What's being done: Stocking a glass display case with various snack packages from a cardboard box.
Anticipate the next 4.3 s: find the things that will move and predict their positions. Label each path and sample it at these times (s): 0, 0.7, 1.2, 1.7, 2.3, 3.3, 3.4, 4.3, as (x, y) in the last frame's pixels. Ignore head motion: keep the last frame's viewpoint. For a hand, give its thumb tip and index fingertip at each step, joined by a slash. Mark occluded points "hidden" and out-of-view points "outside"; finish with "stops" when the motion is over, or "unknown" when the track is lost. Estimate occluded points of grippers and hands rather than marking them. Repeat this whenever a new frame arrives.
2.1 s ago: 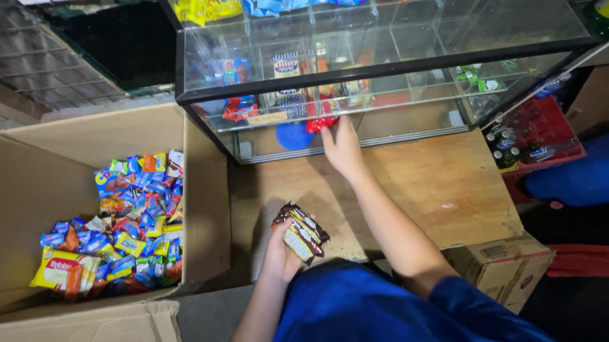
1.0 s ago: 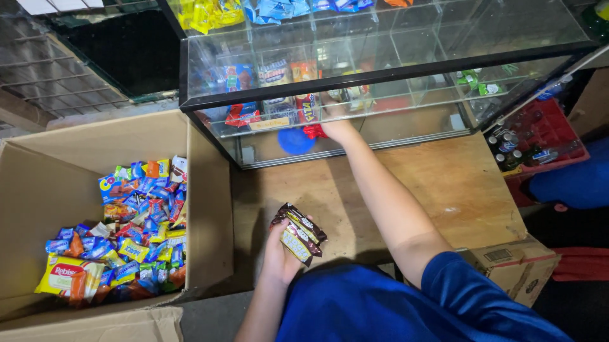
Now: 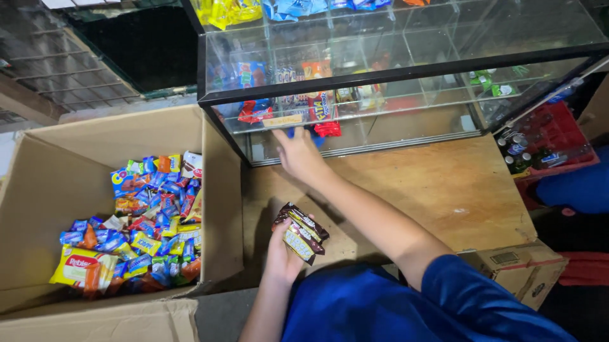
bunch of brown and yellow snack packs: (303, 233) (294, 236) (296, 233) (294, 230) (294, 228) (279, 218) stops
left hand: (288, 219)/(299, 212) (281, 221)/(292, 213) (282, 219)/(293, 212) (282, 218)/(293, 211) (282, 215)/(292, 208) (273, 143)/(266, 133) (272, 132)/(267, 123) (275, 112)/(263, 107)
right hand: (282, 148)/(273, 125) (272, 127)/(277, 103) (271, 116)/(274, 105) (291, 110)/(296, 100) (292, 105)/(301, 92) (290, 140)/(293, 114) (288, 135)/(294, 106) (281, 108)/(282, 82)

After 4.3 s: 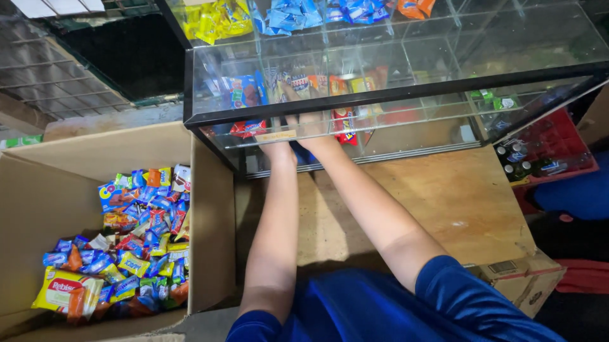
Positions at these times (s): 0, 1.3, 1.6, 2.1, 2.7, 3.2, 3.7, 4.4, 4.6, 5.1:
red Fita cracker packs: (344, 123) (344, 123) (344, 123) (344, 123) (326, 115) (337, 119) (338, 115) (320, 119) stops
left hand: (277, 113)/(264, 109) (283, 109)/(274, 97) (280, 95)/(279, 83) (275, 91)/(277, 80) (277, 107)/(277, 100) (326, 134)/(309, 123) (334, 134)/(331, 126) (325, 134)/(318, 125) (326, 134)/(313, 117) (324, 134)/(315, 118)
right hand: (284, 110)/(284, 84) (294, 105)/(297, 84) (295, 103)/(302, 83) (293, 100)/(302, 80) (321, 116)/(329, 103) (343, 139)/(349, 124) (352, 130)/(352, 126) (329, 125)/(324, 114) (325, 123)/(325, 110) (336, 107)/(335, 97)

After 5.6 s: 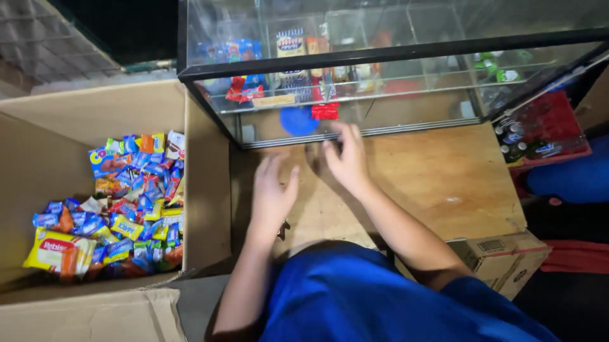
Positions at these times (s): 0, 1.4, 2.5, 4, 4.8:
bunch of brown and yellow snack packs: (283, 229) (355, 112) (341, 103) (343, 83) (343, 78)
red Fita cracker packs: (324, 97) (324, 97) (319, 86) stops
left hand: (297, 169)/(288, 155) (344, 128)/(336, 104) (319, 113)/(323, 102) (330, 101)/(332, 84) (324, 118)/(326, 103)
right hand: (330, 141)/(336, 123) (358, 117)/(358, 111) (347, 107)/(350, 101) (335, 98)/(347, 82) (333, 99)/(341, 85)

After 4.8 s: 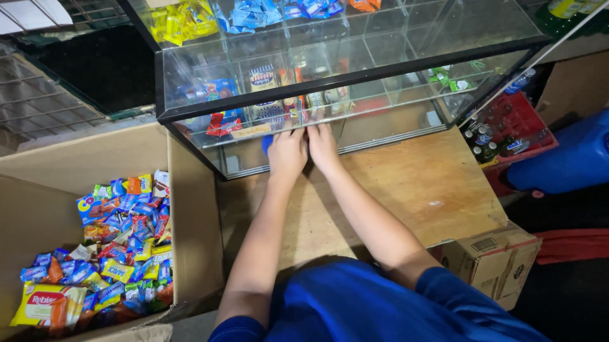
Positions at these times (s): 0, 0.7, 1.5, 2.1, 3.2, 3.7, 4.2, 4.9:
bunch of brown and yellow snack packs: (316, 103) (315, 86) stops
red Fita cracker packs: (296, 108) (302, 115) (300, 125) stops
bunch of blue Combi packs: (91, 208) (91, 208) (91, 208) hidden hidden hidden (92, 195) (63, 169)
left hand: (304, 140)/(304, 126) (307, 150)/(302, 130) outside/(277, 308) outside (17, 212)/(22, 207) (8, 211)/(13, 206) (8, 192)/outside (3, 185)/outside
right hand: (310, 122)/(317, 109) (324, 121)/(321, 114) (286, 205)/(287, 210) (1, 234)/(7, 215) (120, 211)/(105, 198) (117, 214)/(101, 197) (68, 178)/(50, 152) (128, 188)/(120, 182)

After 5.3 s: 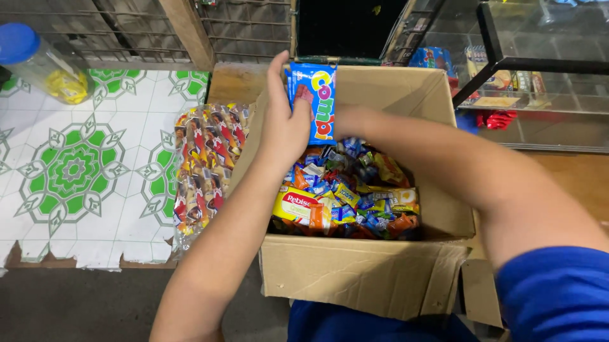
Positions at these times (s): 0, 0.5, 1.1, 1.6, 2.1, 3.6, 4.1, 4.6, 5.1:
bunch of blue Combi packs: (313, 103) (309, 110) (292, 94) (303, 92) (302, 100) (304, 119) (443, 288) (540, 246) (482, 220)
yellow Rebisco cracker pack: hidden hidden (312, 147) (312, 147) (312, 147) (537, 140) (598, 241) outside (575, 174)
left hand: (305, 95)/(286, 56) (288, 100)/(298, 63) (282, 90)/(265, 54) (287, 70)/(294, 63) (280, 74)/(292, 74) (290, 89)/(317, 88) (427, 275)/(409, 245) (513, 227)/(510, 221) (472, 201)/(487, 203)
right hand: (309, 138)/(297, 133) (287, 149)/(277, 145) (306, 116)/(293, 100) (326, 79)/(326, 74) (312, 140)/(288, 128) (544, 123)/(517, 114) (587, 243)/(550, 213) (600, 246)/(579, 218) (569, 178)/(558, 169)

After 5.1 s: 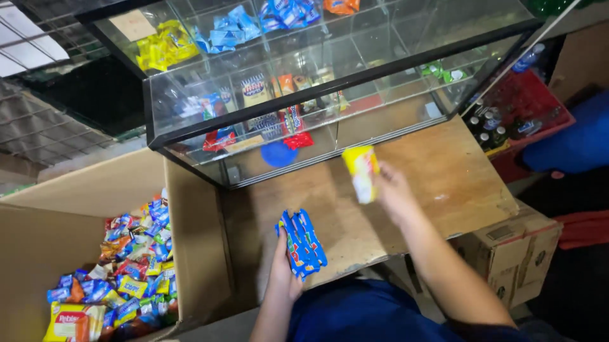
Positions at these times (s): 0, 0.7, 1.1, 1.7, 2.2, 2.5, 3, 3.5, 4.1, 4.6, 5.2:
bunch of blue Combi packs: (302, 243) (300, 243) (301, 236) (288, 237) (283, 240) (284, 242) (285, 243) (286, 241) (287, 241) (274, 236) (273, 225)
yellow Rebisco cracker pack: (362, 173) (328, 90) (332, 96) stops
blue Combi pack: (213, 105) (213, 105) (213, 105) (213, 105) (213, 105) (213, 105) (219, 111) (223, 113) (236, 116) (274, 203) (289, 226)
left hand: (279, 231)/(301, 225) (278, 235)/(296, 226) (277, 233)/(295, 221) (265, 233)/(282, 220) (261, 236)/(276, 223) (263, 236)/(278, 223) (262, 237)/(278, 224) (263, 237)/(279, 224) (264, 237)/(279, 223) (250, 235)/(269, 216) (267, 225)/(285, 210)
right hand: (367, 174)/(361, 167) (334, 98)/(342, 90) (350, 105)/(349, 107) (248, 175)/(239, 152) (238, 163)/(237, 149) (239, 163)/(240, 147) (242, 152)/(242, 145) (238, 154)/(243, 148) (241, 156)/(245, 152) (297, 204)/(294, 198) (313, 245)/(309, 241)

